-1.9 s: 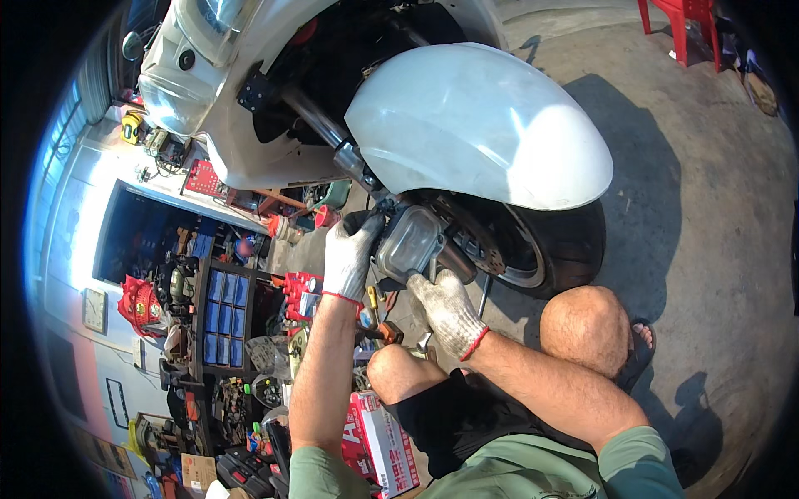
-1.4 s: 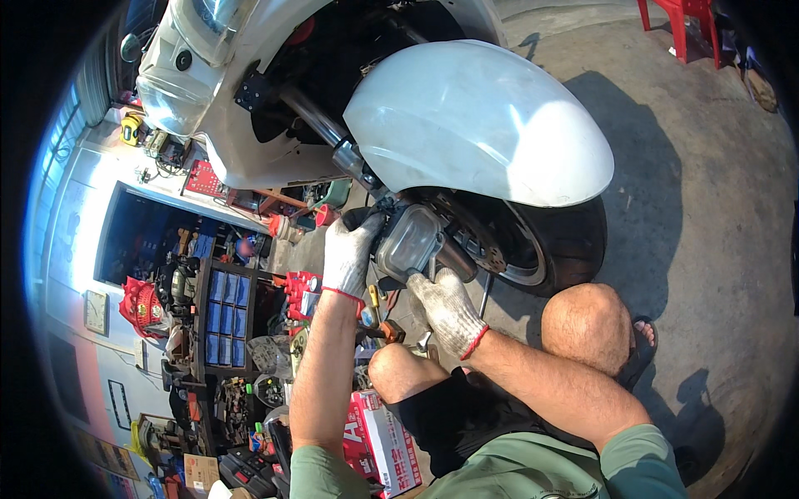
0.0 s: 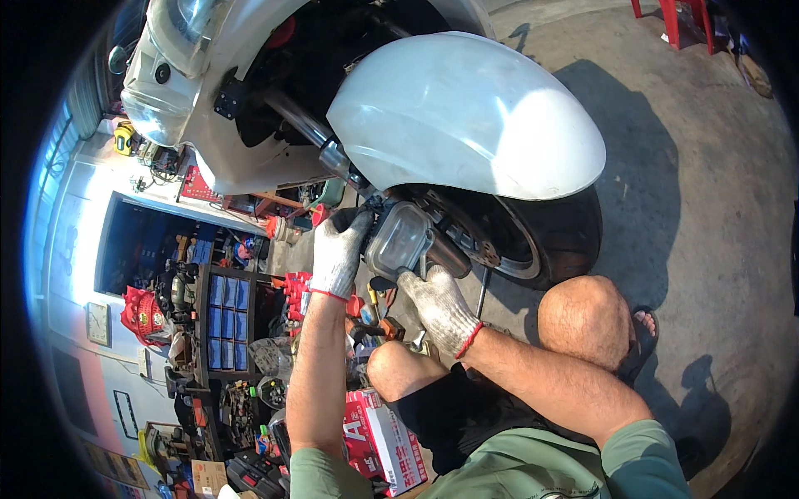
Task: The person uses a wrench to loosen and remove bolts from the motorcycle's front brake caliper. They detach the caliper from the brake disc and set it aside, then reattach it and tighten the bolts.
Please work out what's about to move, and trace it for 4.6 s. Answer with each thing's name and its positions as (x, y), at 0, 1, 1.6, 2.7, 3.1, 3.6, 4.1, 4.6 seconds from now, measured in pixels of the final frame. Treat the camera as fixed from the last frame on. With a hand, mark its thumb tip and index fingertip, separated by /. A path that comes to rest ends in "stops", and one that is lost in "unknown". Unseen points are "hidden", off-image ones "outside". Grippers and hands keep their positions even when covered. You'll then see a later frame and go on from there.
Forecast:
rectangular auxiliary lamp: (398, 240) (398, 240) (398, 242) (396, 243) (387, 252) stops
silver wrench: (422, 271) (422, 271) (421, 273) (419, 275) (404, 287) stops
right hand: (397, 274)/(401, 290) (397, 277)/(404, 290) (397, 279)/(396, 286) (395, 282)/(397, 292) (379, 287)/(384, 305) (380, 287)/(382, 295) (378, 289)/(384, 302) (380, 289)/(380, 292)

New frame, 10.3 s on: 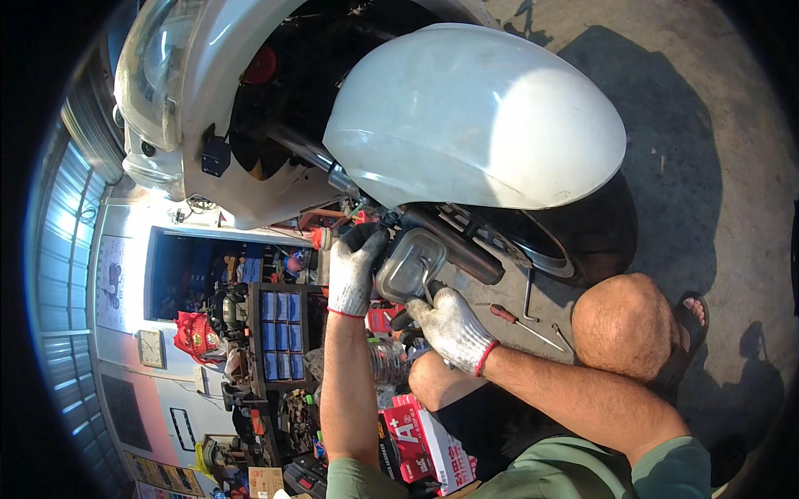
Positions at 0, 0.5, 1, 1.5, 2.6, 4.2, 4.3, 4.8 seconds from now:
silver wrench: (429, 298) (431, 297) (431, 298) (430, 297) (431, 296) (436, 295) (436, 294) (445, 292)

